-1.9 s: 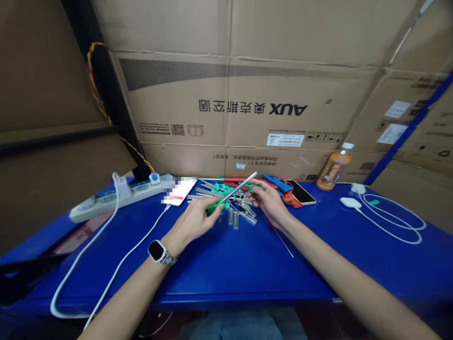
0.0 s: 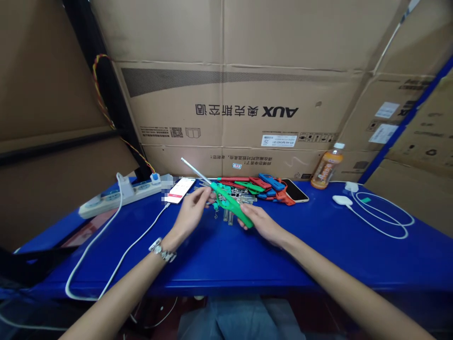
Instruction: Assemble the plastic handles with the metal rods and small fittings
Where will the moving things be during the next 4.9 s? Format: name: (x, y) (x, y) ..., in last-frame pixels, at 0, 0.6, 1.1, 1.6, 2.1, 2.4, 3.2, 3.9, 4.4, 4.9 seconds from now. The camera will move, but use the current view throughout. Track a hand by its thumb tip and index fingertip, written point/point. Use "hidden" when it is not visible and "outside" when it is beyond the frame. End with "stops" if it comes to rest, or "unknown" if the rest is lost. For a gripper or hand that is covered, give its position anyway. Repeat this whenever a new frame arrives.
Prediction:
green long-neck lighter: (229, 202) (232, 229) (234, 230) (219, 233) stops
purple-handled screwdriver: hidden hidden (263, 222) (234, 195) (224, 199) (225, 199) (235, 196) (239, 196) (236, 198) hidden
left hand: (213, 189)/(216, 195) (238, 237)/(235, 228) (256, 233)/(249, 226) (229, 202)/(227, 206) (216, 200)/(215, 206) (214, 203)/(215, 206) (222, 211)/(220, 214) (221, 209)/(221, 213) (220, 206)/(218, 211) (218, 211)/(220, 212)
right hand: (239, 206)/(238, 220) (238, 236)/(236, 227) (260, 220)/(267, 222) (227, 193)/(233, 189) (216, 201)/(221, 201) (218, 200)/(222, 200) (229, 192)/(234, 193) stops

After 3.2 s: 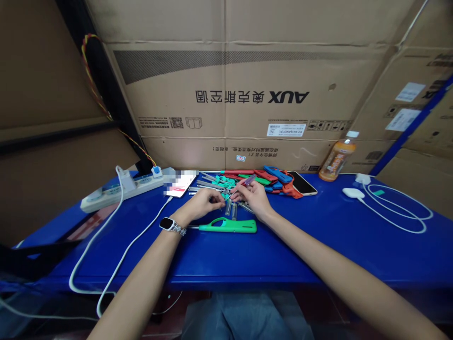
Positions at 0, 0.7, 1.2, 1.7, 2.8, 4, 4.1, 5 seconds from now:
green long-neck lighter: (223, 227) (223, 227) (223, 227) (223, 227) (223, 227) (235, 221) (234, 221) (225, 223)
purple-handled screwdriver: (240, 189) (244, 189) (242, 190) hidden (249, 191) (257, 193) (256, 194) (250, 195)
left hand: (226, 204)/(224, 207) (225, 202)/(225, 206) (224, 199)/(222, 204) (222, 204)/(224, 206) (236, 207)/(238, 204) (250, 226)/(244, 221) (250, 224)/(242, 220) (254, 187)/(250, 184)

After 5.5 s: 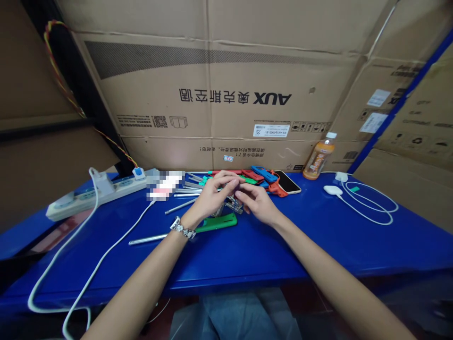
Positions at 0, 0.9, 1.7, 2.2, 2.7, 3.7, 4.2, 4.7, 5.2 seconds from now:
green long-neck lighter: (209, 225) (209, 225) (215, 223) (213, 223) (208, 225) (207, 163) (216, 164) (226, 170) (224, 168)
purple-handled screwdriver: (233, 195) (230, 192) (230, 196) (248, 200) (253, 221) (253, 227) stops
left hand: (239, 181)/(244, 186) (241, 181)/(243, 185) (226, 226)/(226, 219) (227, 227)/(226, 218) (214, 232)/(210, 223) (209, 165)/(208, 162) (217, 166)/(217, 163) (227, 174)/(227, 170) (223, 170)/(225, 169)
right hand: (233, 193)/(230, 193) (228, 191)/(234, 190) (227, 194)/(234, 196) (242, 188)/(253, 194) (244, 208)/(256, 214) (245, 183)/(245, 182) (231, 176)/(232, 181) (236, 181)/(236, 183) (236, 178)/(237, 182)

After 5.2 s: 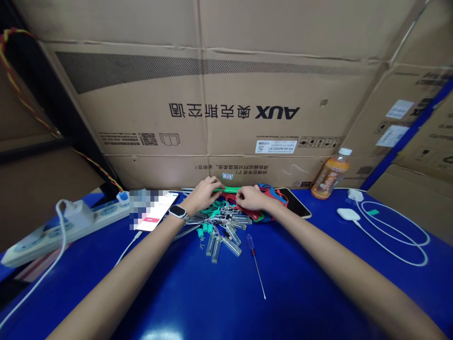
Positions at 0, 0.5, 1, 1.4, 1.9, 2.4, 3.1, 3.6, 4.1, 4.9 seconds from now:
red plastic handle shell: hidden (240, 219) (217, 277) stops
left hand: (222, 191)/(225, 190) (228, 219)/(230, 202) (214, 303)/(205, 278) (198, 217)/(203, 216) (204, 217)/(205, 216) (204, 209)/(210, 206) (201, 199)/(207, 193) (202, 201)/(208, 194) (197, 199)/(201, 193) (202, 210)/(211, 203)
right hand: (237, 200)/(238, 204) (225, 206)/(226, 209) (227, 288)/(223, 274) (229, 228)/(231, 225) (228, 226)/(229, 220) (231, 223)/(231, 213) (226, 228)/(225, 228) (228, 217)/(226, 209) (226, 225)/(225, 224) (227, 208)/(224, 208)

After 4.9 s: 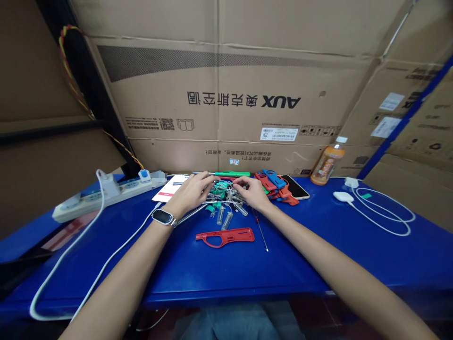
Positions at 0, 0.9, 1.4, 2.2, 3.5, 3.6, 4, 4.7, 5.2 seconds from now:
metal rod with wired fitting: hidden (211, 180) (215, 193) (214, 201) (196, 215) (176, 229) stops
left hand: (213, 183)/(220, 179) (220, 180)/(224, 176) (226, 197)/(227, 195) (226, 204)/(233, 197) (220, 216)/(223, 208) (226, 221)/(229, 217) (225, 223)/(229, 223) (223, 235)/(229, 235) (222, 236)/(227, 238)
right hand: (235, 185)/(231, 185) (234, 179)/(232, 179) (232, 198)/(230, 195) (231, 203)/(230, 206) (228, 212)/(228, 208) (228, 213)/(227, 209) (226, 211)/(224, 209) (230, 221)/(224, 218) (230, 234)/(228, 237)

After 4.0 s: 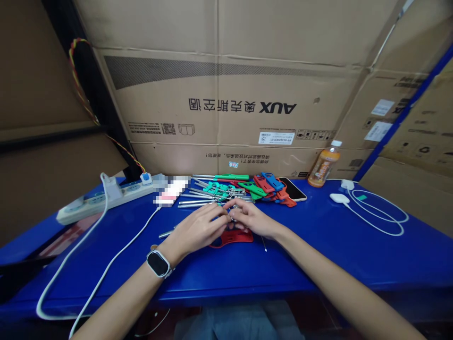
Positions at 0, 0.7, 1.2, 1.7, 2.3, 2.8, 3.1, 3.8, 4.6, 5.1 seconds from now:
metal rod with wired fitting: (176, 230) (176, 230) (176, 228) (167, 240) (168, 240) (168, 239) (169, 239) (169, 237) hidden hidden
clear plastic fuel tank: (226, 222) (226, 222) (226, 222) (226, 222) (226, 222) (228, 221) (228, 221) (231, 224) (235, 231) (234, 233)
left hand: (225, 224)/(229, 224) (223, 236)/(229, 236) (223, 237)/(228, 239) (223, 242)/(226, 246) (226, 244)/(231, 240) (228, 243)/(228, 240) (226, 243)/(219, 243) (229, 226)/(226, 224) (226, 240)/(224, 232) (227, 241)/(226, 232)
right hand: (226, 212)/(224, 211) (230, 223)/(224, 220) (230, 235)/(228, 238) (231, 242)/(234, 246) (239, 238)/(230, 239) (233, 228)/(230, 226) (233, 227)/(230, 225) (236, 229)/(231, 224) (238, 233)/(233, 232) (238, 233)/(232, 234)

